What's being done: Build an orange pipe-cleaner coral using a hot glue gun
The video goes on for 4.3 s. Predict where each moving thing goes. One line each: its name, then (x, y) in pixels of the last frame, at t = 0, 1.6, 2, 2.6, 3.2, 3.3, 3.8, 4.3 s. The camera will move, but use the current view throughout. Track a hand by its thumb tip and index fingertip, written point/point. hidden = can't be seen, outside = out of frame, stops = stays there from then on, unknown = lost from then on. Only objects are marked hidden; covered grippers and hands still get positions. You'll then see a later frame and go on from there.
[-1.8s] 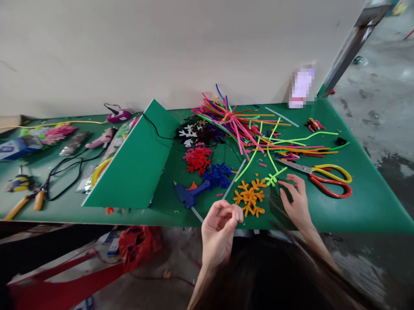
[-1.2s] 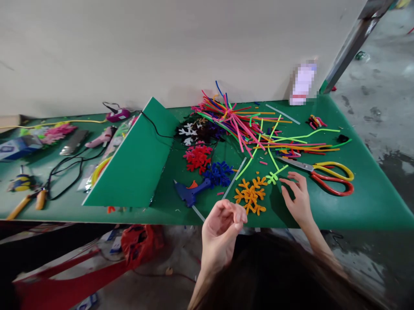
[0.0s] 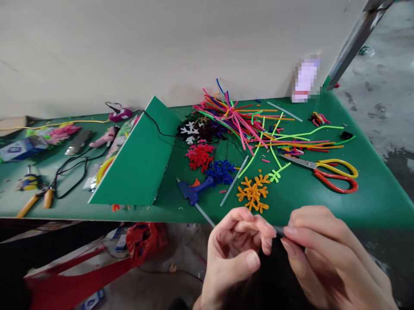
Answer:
left hand: (257, 258)/(251, 220) (274, 281)/(271, 239) (276, 250)/(269, 232) (287, 262)/(269, 236) (272, 216)/(278, 213) (270, 218)/(280, 220) (237, 235)/(238, 248) (202, 244)/(206, 248)
right hand: (288, 240)/(286, 230) (317, 245)/(317, 251) (320, 230)/(314, 231) (337, 233)/(319, 223) (312, 228)/(299, 215) (311, 229)/(297, 215) (296, 196)/(289, 194) (270, 197)/(262, 190)

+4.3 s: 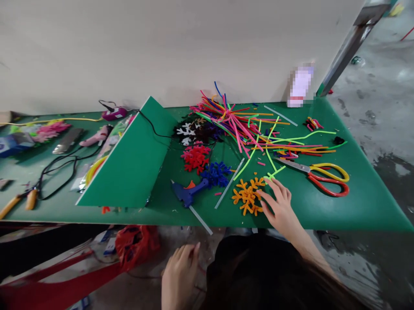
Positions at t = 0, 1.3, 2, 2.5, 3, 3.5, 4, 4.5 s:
left hand: (195, 248)/(199, 252) (244, 202)/(243, 189) (244, 202)/(242, 190) (244, 202)/(241, 187) (244, 202)/(244, 191) stops
right hand: (265, 201)/(257, 193) (253, 200)/(248, 188) (252, 202)/(249, 192) (255, 203)/(251, 188) (253, 207)/(247, 196) stops

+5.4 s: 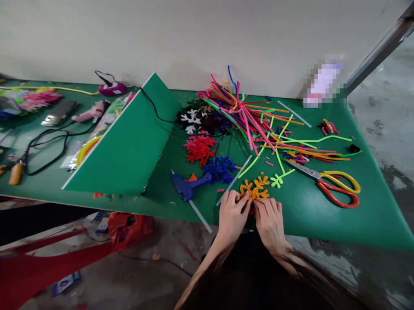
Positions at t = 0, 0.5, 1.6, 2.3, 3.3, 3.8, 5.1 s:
orange pipe-cleaner coral: (254, 193) (254, 191) (251, 201) (275, 203) (288, 227) (286, 229) (286, 231)
left hand: (249, 199)/(249, 193) (248, 199)/(249, 195) (246, 210)/(239, 194) (274, 207)/(273, 203) (285, 223)/(285, 219) (287, 223)/(282, 230) (286, 223)/(284, 240)
right hand: (258, 207)/(253, 202) (256, 208)/(249, 202) (264, 201)/(263, 197) (294, 209)/(293, 195) (315, 215)/(314, 218) (311, 225)/(309, 231) (296, 221)/(301, 234)

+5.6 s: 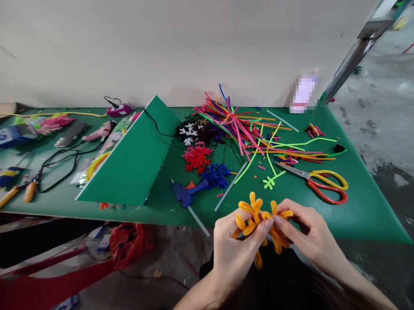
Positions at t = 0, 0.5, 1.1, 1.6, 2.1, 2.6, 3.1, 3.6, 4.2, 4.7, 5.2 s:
orange pipe-cleaner coral: (263, 226) (268, 227) (251, 202) (258, 203) (255, 195) (244, 195) (248, 203) (256, 204) (256, 208) (257, 204) (255, 213)
left hand: (268, 217)/(265, 232) (278, 224)/(270, 226) (250, 194)/(252, 199) (260, 198)/(260, 204) (251, 200)/(254, 194) (249, 202)/(249, 200) (255, 209)/(253, 201) (261, 205)/(257, 201) (261, 207)/(259, 206) (270, 216)/(263, 204) (270, 214)/(265, 216)
right hand: (272, 217)/(283, 234) (278, 212)/(276, 213) (266, 209)/(262, 199) (267, 213)/(269, 225) (264, 201)/(262, 206) (265, 204)/(256, 200) (257, 204)/(253, 191) (275, 210)/(274, 214) (270, 210)/(268, 218) (272, 208)/(269, 215) (270, 216)/(269, 223)

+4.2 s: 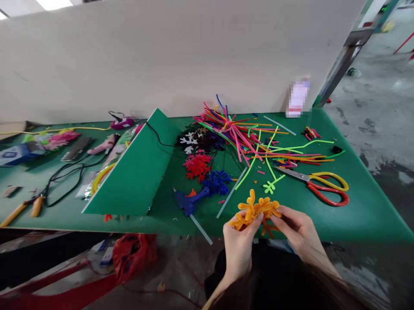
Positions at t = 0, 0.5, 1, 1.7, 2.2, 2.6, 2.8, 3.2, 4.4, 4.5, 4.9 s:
orange pipe-cleaner coral: (256, 214) (257, 209) (254, 218) (260, 214) (259, 218) (262, 219) (255, 210) (254, 208) (243, 205) (244, 205) (248, 203)
left hand: (261, 213)/(259, 211) (270, 222)/(263, 209) (270, 219)/(266, 221) (265, 209)/(265, 214) (268, 217)/(269, 220) (264, 212)/(266, 224) (260, 207)/(260, 205) (253, 202)/(254, 203) (252, 204)/(252, 201) (246, 206)/(248, 201) (247, 208)/(243, 199)
right hand: (269, 215)/(269, 223) (272, 213)/(270, 221) (270, 221)/(269, 228) (272, 205)/(279, 217) (267, 208)/(278, 222) (267, 208)/(273, 216) (283, 196)/(277, 196) (269, 210)/(266, 211) (276, 204)/(278, 194) (282, 202)/(283, 196) (284, 205)/(283, 204)

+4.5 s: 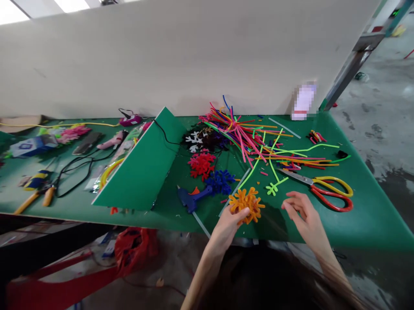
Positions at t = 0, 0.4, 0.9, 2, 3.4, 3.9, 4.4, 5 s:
long orange pipe cleaner: hidden hidden hidden hidden hidden (317, 105) (312, 160) (283, 191)
left hand: (249, 206)/(250, 202) (249, 208)/(245, 200) (240, 240)/(245, 213) (229, 216)/(230, 210) (231, 223)/(235, 219) (231, 217)/(237, 215) (285, 197)/(270, 162) (265, 201)/(270, 221)
right hand: (284, 204)/(285, 198) (286, 207)/(285, 206) (261, 235)/(255, 235) (279, 204)/(274, 198) (267, 149)/(268, 153) (340, 78)/(338, 81) (377, 107)/(369, 110) (291, 192)/(275, 186)

